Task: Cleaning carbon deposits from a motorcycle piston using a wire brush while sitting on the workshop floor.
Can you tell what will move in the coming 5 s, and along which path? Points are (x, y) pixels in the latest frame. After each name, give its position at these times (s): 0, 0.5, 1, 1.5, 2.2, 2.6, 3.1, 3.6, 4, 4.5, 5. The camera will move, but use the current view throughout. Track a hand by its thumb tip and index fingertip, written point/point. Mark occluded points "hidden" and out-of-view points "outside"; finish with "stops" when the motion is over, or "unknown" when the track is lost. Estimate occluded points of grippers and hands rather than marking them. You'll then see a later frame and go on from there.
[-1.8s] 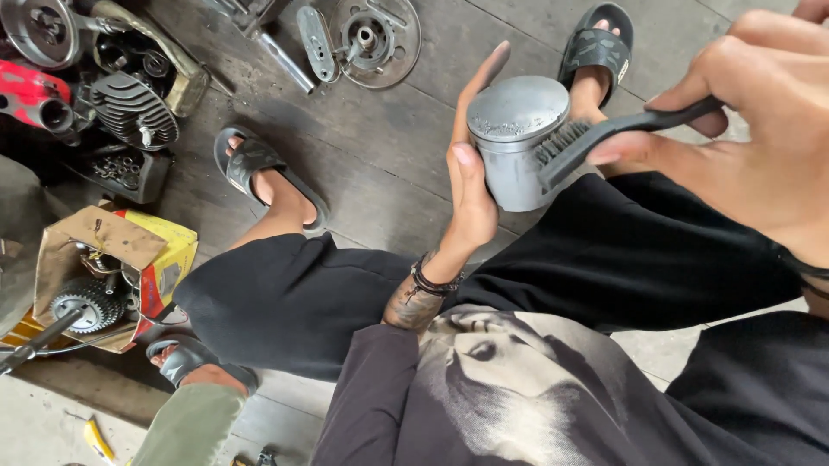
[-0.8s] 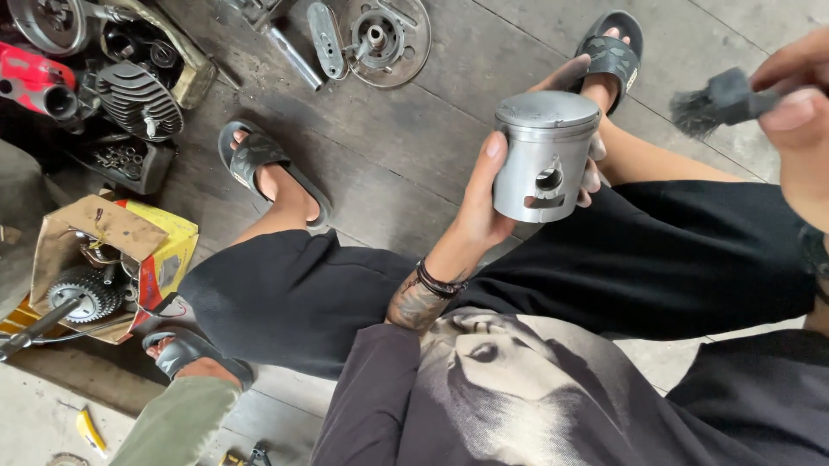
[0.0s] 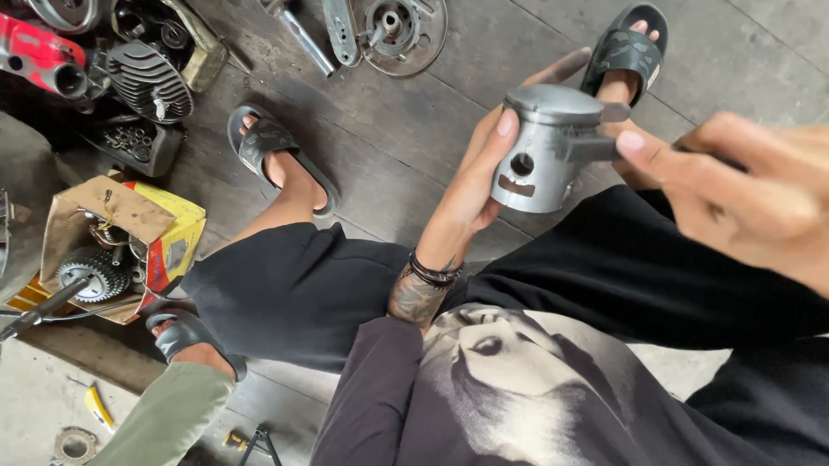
silver motorcycle piston: (544, 149) (538, 153) (536, 156) (525, 153) (531, 110) (576, 136) (580, 128) (551, 110) (549, 139) (535, 143) (530, 125)
black-handled wire brush: (654, 150) (633, 166) (621, 205) (696, 221) (702, 58) (679, 104) (688, 76) (673, 57) (704, 61) (640, 63) (727, 32)
left hand: (518, 114)/(573, 66) (503, 111)/(569, 79) (506, 123)/(563, 67) (479, 109)/(543, 76) (516, 149)/(483, 51) (518, 132)/(561, 107) (553, 196)/(565, 83) (570, 163)/(498, 70) (582, 188)/(545, 89) (523, 190)/(542, 82) (516, 160)/(495, 92)
right hand: (669, 132)/(624, 135) (651, 149)/(609, 144) (637, 184)/(589, 191) (685, 240)/(667, 183) (664, 105)/(689, 30) (620, 169)/(649, 94) (637, 121)/(653, 80) (634, 105)/(646, 47) (653, 133)/(675, 45) (624, 108)/(624, 52) (723, 56)/(685, 23)

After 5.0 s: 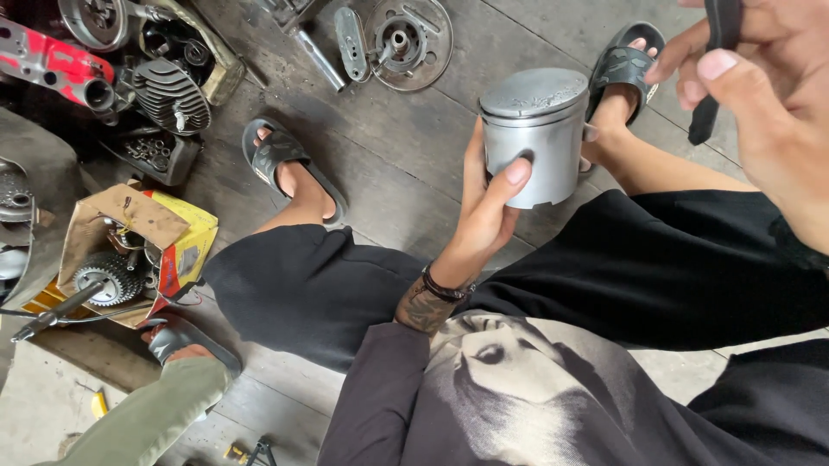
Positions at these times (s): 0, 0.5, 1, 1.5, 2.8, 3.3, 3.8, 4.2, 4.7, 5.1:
silver motorcycle piston: (534, 137) (537, 145) (549, 154) (546, 160) (560, 132) (555, 132) (569, 138) (560, 134) (576, 138) (566, 141)
black-handled wire brush: (720, 45) (720, 104) (669, 130) (670, 106) (673, 109) (665, 122) (676, 125) (693, 68) (669, 129) (714, 85)
left hand: (520, 171)/(500, 106) (523, 181)/(533, 102) (554, 198)/(543, 103) (535, 199)/(553, 92) (580, 178)/(517, 68) (577, 180)/(510, 74) (585, 190)/(496, 74) (579, 178)/(493, 71) (593, 187)/(517, 81) (589, 187)/(510, 83)
right hand: (717, 68)/(679, 38) (714, 108)/(723, 81) (643, 144)/(687, 135) (641, 125)/(683, 119) (641, 124)/(690, 113) (630, 133)/(684, 128) (640, 143)/(696, 134) (668, 79)/(711, 71) (634, 148)/(690, 142) (684, 96)/(734, 91)

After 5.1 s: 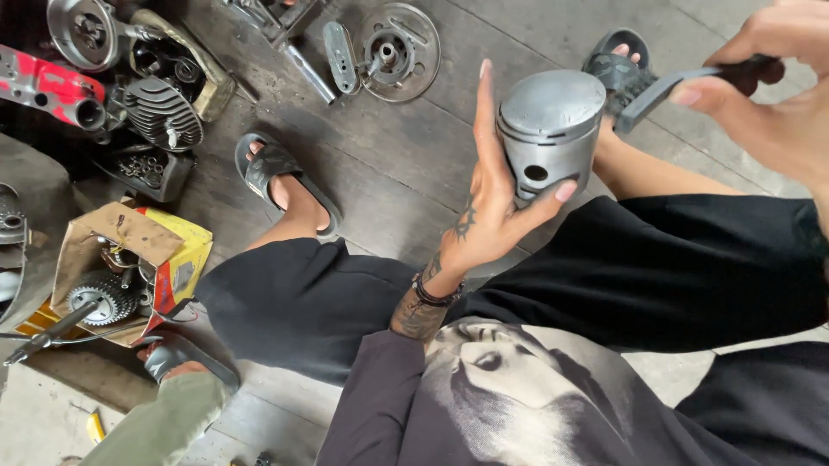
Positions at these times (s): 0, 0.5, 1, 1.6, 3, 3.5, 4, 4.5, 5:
silver motorcycle piston: (549, 138) (560, 138) (550, 170) (511, 171) (534, 169) (525, 167) (518, 174) stops
black-handled wire brush: (693, 74) (667, 119) outside (723, 12) (661, 110) (651, 94) (648, 105) (648, 137) (655, 145)
left hand: (575, 182)/(489, 83) (584, 189)/(503, 85) (505, 213)/(531, 63) (452, 187)/(567, 58) (519, 215)/(503, 57) (499, 200)/(511, 50) (479, 201)/(520, 51) (464, 201)/(527, 67) (466, 202)/(530, 57)
right hand: (664, 85)/(713, 79) (636, 138)/(685, 131) (767, 17)/(765, 12) (706, 24)/(713, 25) (626, 136)/(673, 128) (620, 110)/(665, 108) (610, 125)/(662, 129) (622, 149)/(684, 145) (625, 163)/(692, 146)

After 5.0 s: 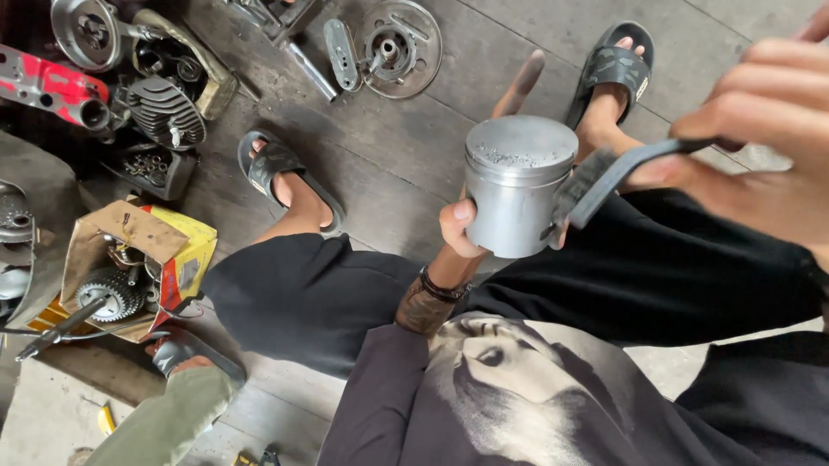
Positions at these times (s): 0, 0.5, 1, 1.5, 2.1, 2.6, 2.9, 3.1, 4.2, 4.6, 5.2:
silver motorcycle piston: (517, 185) (516, 183) (511, 182) (519, 183) (533, 181) (524, 178) (527, 173) (523, 177) (527, 170) (522, 157) (514, 158)
black-handled wire brush: (654, 150) (639, 164) (652, 130) (651, 143) (663, 211) (667, 200) (664, 164) (651, 217) hidden hidden (635, 202)
left hand: (465, 206)/(529, 62) (466, 203)/(521, 70) (462, 199)/(533, 57) (479, 211)/(518, 70) (497, 212)/(526, 69) (485, 207)/(514, 59) (497, 215)/(519, 69) (489, 210)/(514, 66) (473, 188)/(549, 46) (496, 191)/(518, 41) (543, 214)/(516, 79)
right hand: (624, 168)/(691, 152) (603, 177)/(676, 169) (633, 146)/(682, 128) (603, 160)/(678, 145) (582, 197)/(640, 193) (585, 180)/(642, 182) (602, 192)/(665, 191) (601, 198)/(669, 205) unknown

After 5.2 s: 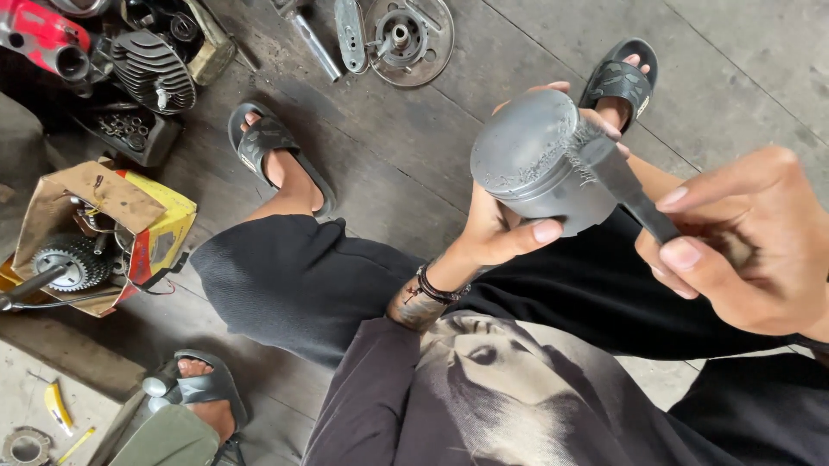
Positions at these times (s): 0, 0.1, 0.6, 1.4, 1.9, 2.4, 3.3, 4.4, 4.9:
silver motorcycle piston: (541, 162) (533, 156) (529, 153) (587, 166) (569, 176) (570, 153) (561, 150) (561, 171) (557, 170)
black-handled wire brush: (654, 220) (648, 217) (665, 228) (726, 160) (723, 127) (731, 120) (679, 171) (680, 187) (662, 203)
left hand: (563, 221)/(555, 83) (558, 217)/(547, 83) (551, 214)/(558, 96) (539, 148)/(597, 88) (553, 202)/(587, 105) (527, 177)/(498, 60) (515, 154)/(483, 61) (495, 154)/(503, 66) (486, 168)/(505, 72)
right hand: (674, 248)/(671, 192) (670, 252)/(664, 196) (699, 253)/(684, 217) (732, 161)/(741, 140) (657, 176)/(723, 134) (668, 164)/(741, 123) (627, 184)/(715, 165) (630, 209)/(705, 171) (609, 216)/(693, 193)

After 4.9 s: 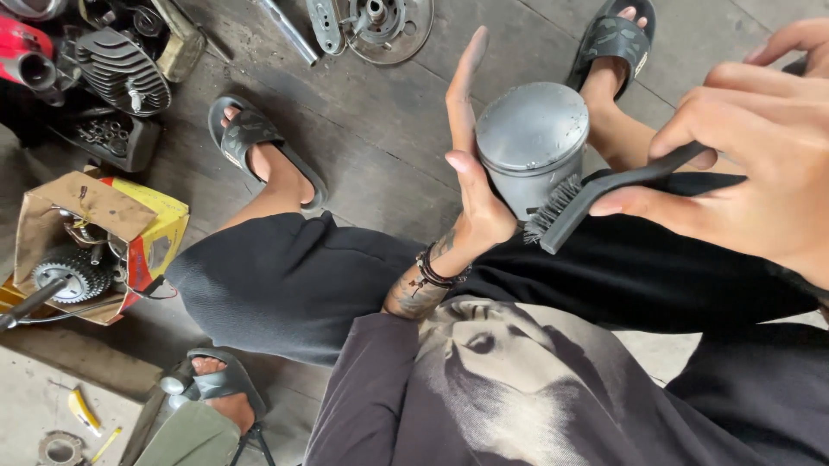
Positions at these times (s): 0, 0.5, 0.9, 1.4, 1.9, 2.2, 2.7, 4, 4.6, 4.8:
silver motorcycle piston: (534, 150) (536, 143) (524, 130) (537, 140) (528, 132) (535, 126) (531, 103) outside (606, 54) (506, 99)
black-handled wire brush: (654, 171) (652, 167) (687, 101) (695, 95) (654, 141) (670, 100) (680, 53) outside (792, 89) (702, 83)
left hand: (455, 158)/(470, 49) (482, 150)/(448, 56) (506, 186)/(512, 66) (509, 177)/(526, 50) (459, 166)/(488, 52) (468, 159)/(496, 44) (472, 138)/(491, 13) unknown
right hand: (599, 191)/(687, 157) (606, 177)/(693, 140) (641, 150)/(721, 100) (644, 145)/(719, 101) (614, 153)/(697, 118) (616, 144)/(696, 98) (620, 87)/(706, 39) outside (716, 107)/(778, 91) (630, 105)/(714, 94)

